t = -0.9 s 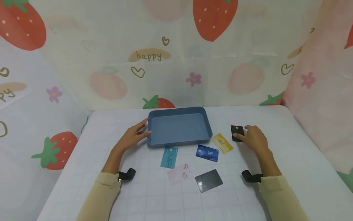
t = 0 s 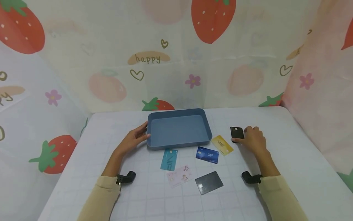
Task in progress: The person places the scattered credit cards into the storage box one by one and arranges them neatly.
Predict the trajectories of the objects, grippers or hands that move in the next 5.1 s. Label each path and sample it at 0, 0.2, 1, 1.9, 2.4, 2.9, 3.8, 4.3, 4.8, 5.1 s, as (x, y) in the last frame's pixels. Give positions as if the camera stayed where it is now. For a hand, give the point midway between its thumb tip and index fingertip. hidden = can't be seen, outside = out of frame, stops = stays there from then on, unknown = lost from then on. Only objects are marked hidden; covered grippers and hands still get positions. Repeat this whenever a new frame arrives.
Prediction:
black credit card: (237, 134) (237, 135) (236, 134) (236, 135) (236, 128) (229, 125) (212, 121) (200, 120) (190, 122) (184, 123)
right hand: (233, 134) (234, 134) (235, 137) (236, 134) (235, 127) (230, 123) (214, 117) (202, 115) (191, 116) (185, 118)

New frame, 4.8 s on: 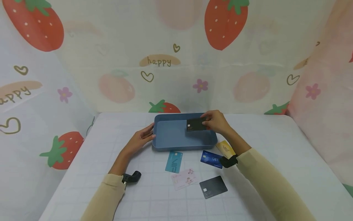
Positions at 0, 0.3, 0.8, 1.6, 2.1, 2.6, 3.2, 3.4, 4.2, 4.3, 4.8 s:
black credit card: (197, 125) (191, 126) (179, 126) (173, 126) (170, 127) (168, 126) stops
right hand: (198, 120) (191, 121) (181, 120) (175, 121) (172, 122) (171, 122) (169, 121) (169, 120) (172, 119) (173, 119) (176, 120)

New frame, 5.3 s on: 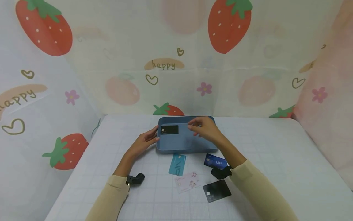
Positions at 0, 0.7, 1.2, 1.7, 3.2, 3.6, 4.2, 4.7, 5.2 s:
right hand: (185, 125) (198, 131) (209, 139) (214, 148) (213, 160) stops

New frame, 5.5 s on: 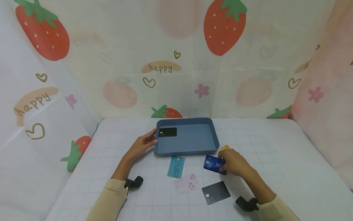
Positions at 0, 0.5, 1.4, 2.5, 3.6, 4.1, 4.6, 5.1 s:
dark blue VIP card: (215, 165) (215, 165) (213, 165) (211, 161) (208, 154) (208, 148) (207, 143) (203, 140)
right hand: (214, 162) (215, 161) (212, 159) (210, 155) (208, 148) (207, 142) (206, 138) (203, 134)

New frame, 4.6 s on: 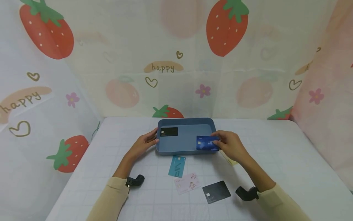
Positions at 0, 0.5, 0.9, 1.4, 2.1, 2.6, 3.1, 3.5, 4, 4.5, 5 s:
dark blue VIP card: (208, 143) (205, 140) (202, 137) (200, 133) (196, 131) (193, 130) (189, 129) (188, 129) stops
right hand: (208, 137) (204, 134) (202, 131) (200, 128) (195, 125) (192, 124) (188, 123) stops

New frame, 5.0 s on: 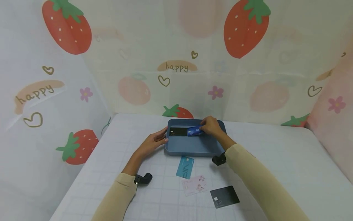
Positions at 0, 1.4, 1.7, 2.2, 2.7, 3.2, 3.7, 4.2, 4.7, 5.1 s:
right hand: (197, 125) (201, 124) (202, 123) (203, 124) (209, 128) (215, 134) (225, 139) (231, 144) (234, 151) (233, 154)

